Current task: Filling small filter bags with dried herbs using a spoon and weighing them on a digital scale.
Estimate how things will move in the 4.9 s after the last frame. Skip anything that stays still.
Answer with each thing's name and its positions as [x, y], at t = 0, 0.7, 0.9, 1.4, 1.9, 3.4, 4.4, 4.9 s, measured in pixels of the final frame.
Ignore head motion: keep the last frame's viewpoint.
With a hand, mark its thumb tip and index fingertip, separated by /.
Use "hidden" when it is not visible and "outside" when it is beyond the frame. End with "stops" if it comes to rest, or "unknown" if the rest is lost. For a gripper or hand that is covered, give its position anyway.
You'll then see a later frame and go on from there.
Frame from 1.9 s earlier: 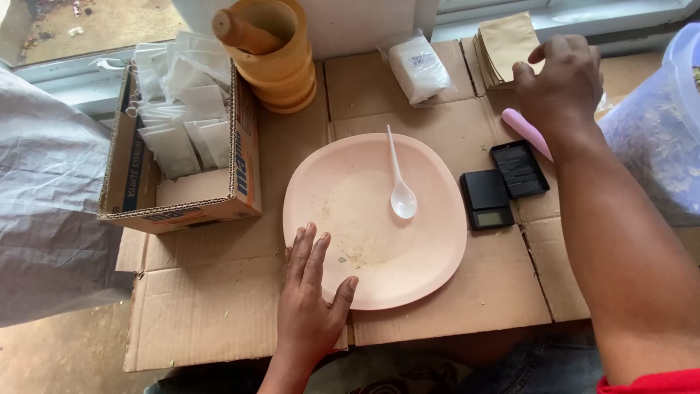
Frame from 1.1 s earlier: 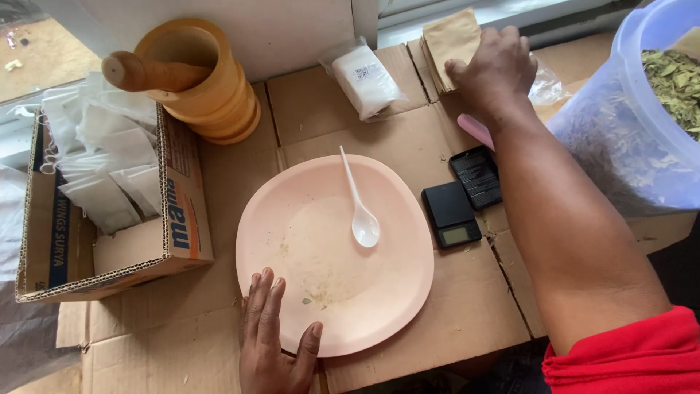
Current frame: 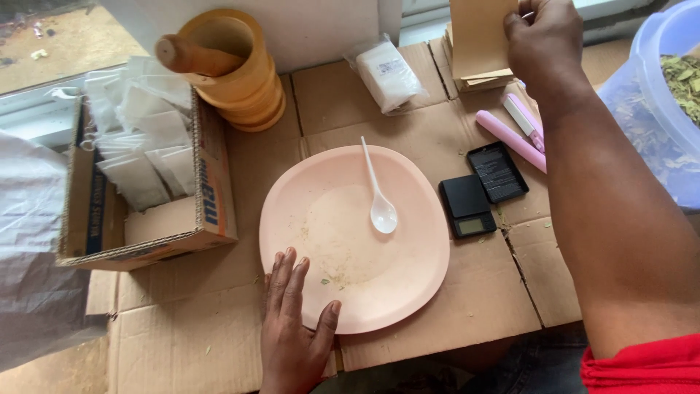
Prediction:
brown paper pouch: [481, 33] [370, 193] [393, 156] [480, 44] [474, 47] stops
left hand: [332, 302]/[306, 261] [331, 304]/[308, 267] [332, 304]/[310, 268] [332, 305]/[309, 267] [332, 304]/[309, 267] [335, 304]/[314, 269] [319, 285]/[301, 256] [276, 285]/[253, 255]
right hand: [511, 18]/[510, 29] [382, 171]/[380, 165] [416, 140]/[409, 130] [508, 33]/[519, 22] [436, 54]/outside [447, 52]/[466, 25] [310, 199]/[309, 178] [188, 164]/[183, 154]

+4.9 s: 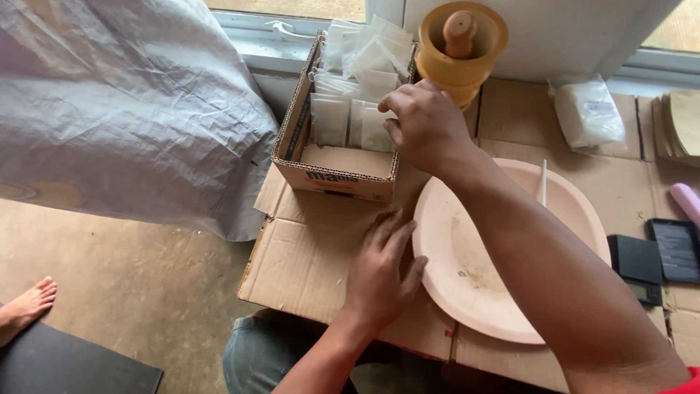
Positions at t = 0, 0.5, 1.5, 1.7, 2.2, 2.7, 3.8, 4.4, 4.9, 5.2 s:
white filter bag with herbs: [329, 120] [345, 115] [379, 104] [376, 96] [471, 204] [490, 234] [472, 260] stops
left hand: [422, 258]/[413, 222] [359, 128]/[359, 103] [361, 100]/[361, 95] [364, 88]/[350, 86] [470, 204]/[469, 147] [482, 247]/[475, 196] [475, 266]/[475, 260] stops
right hand: [385, 122]/[384, 111] [419, 163]/[421, 142] [449, 214]/[448, 201] [461, 215]/[458, 200] [500, 224]/[519, 187] [512, 242]/[518, 230] [654, 321]/[675, 305] [657, 323]/[686, 305] stops

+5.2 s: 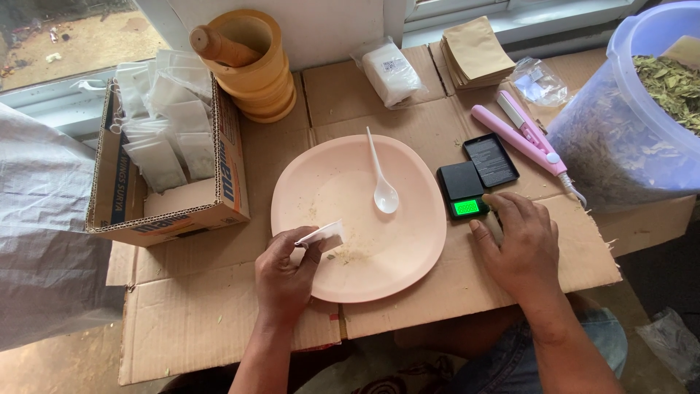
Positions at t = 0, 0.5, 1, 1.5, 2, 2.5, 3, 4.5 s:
white filter bag with herbs: [323, 235] [321, 237] [382, 207] [469, 170] [471, 168] [469, 170] stops
left hand: [320, 242]/[313, 232] [321, 243]/[314, 234] [374, 211]/[373, 195] [417, 192]/[406, 160] [300, 231]/[292, 213] [297, 232]/[291, 217] stops
right hand: [471, 221]/[487, 199] [472, 220]/[486, 199] [451, 207]/[460, 168] [471, 166]/[476, 141] [485, 158]/[493, 136] [504, 155]/[507, 143] [504, 155]/[507, 145] [491, 165]/[494, 155]

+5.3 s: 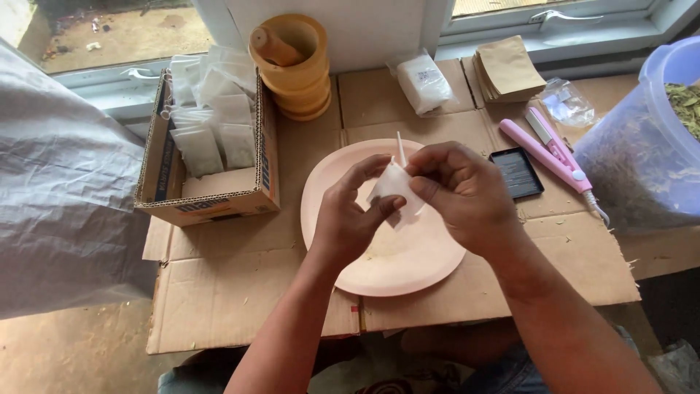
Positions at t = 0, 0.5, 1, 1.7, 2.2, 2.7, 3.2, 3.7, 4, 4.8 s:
white filter bag with herbs: [396, 193] [373, 193] [372, 191] [373, 176] [365, 181] [364, 194] [361, 187] [361, 189] stops
left hand: [404, 200]/[385, 157] [376, 189]/[367, 179] [372, 185]/[371, 187] [365, 201]/[354, 165] [342, 186]/[347, 168] [343, 185]/[356, 178] [343, 181]/[342, 161] stops
right hand: [411, 181]/[413, 158] [390, 183]/[385, 167] [392, 183]/[387, 179] [397, 169]/[395, 171] [396, 173]/[391, 171] [382, 183]/[377, 175] [379, 183]/[377, 182] [377, 183]/[377, 183] [377, 187]/[376, 188] [373, 195]/[372, 193]

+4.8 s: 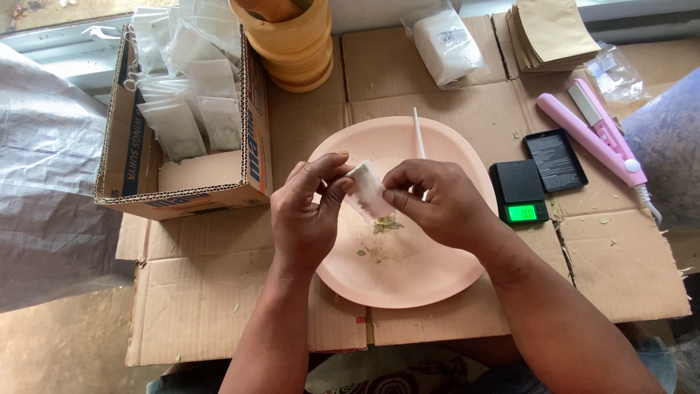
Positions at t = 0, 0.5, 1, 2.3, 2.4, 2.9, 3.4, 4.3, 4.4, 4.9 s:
left hand: [350, 175]/[346, 155] [355, 177]/[348, 154] [356, 177]/[350, 155] [354, 177]/[348, 152] [354, 179]/[349, 153] [355, 177]/[349, 151] [365, 191]/[351, 149] [354, 176]/[348, 150] stops
right hand: [384, 191]/[383, 188] [390, 182]/[387, 179] [390, 184]/[387, 180] [382, 192]/[384, 193] [386, 184]/[386, 185] [387, 191]/[385, 193] [388, 185]/[385, 186] [390, 177]/[382, 177] [392, 174]/[384, 172] [397, 168]/[388, 171]

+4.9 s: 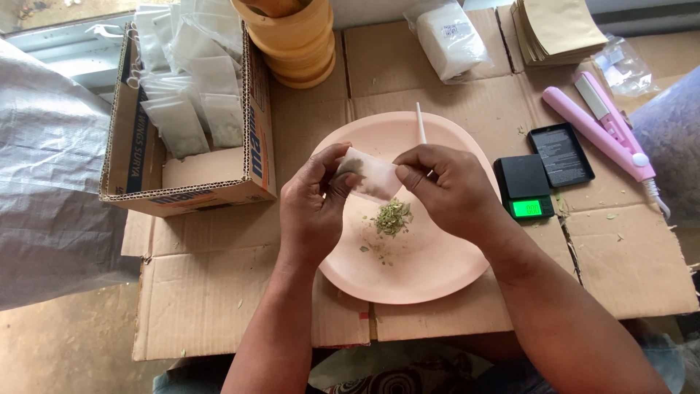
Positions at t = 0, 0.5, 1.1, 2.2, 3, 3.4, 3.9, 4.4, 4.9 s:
white filter bag with herbs: [370, 175] [360, 151] [380, 160] [376, 170] [369, 185] [373, 217] [379, 183] [377, 184] [368, 183]
left hand: [353, 172]/[346, 141] [335, 164]/[334, 151] [359, 170]/[358, 149] [364, 170]/[379, 164] [353, 169]/[368, 155] [370, 184]/[381, 143] [357, 173]/[366, 161] [360, 168]/[369, 163] [359, 167]/[370, 165]
right hand: [400, 164]/[391, 166] [408, 156]/[407, 138] [409, 155]/[409, 157] [397, 163]/[397, 167] [399, 189]/[388, 163] [391, 192]/[388, 184] [401, 167]/[399, 157] [393, 168]/[389, 159] [383, 180]/[380, 176]

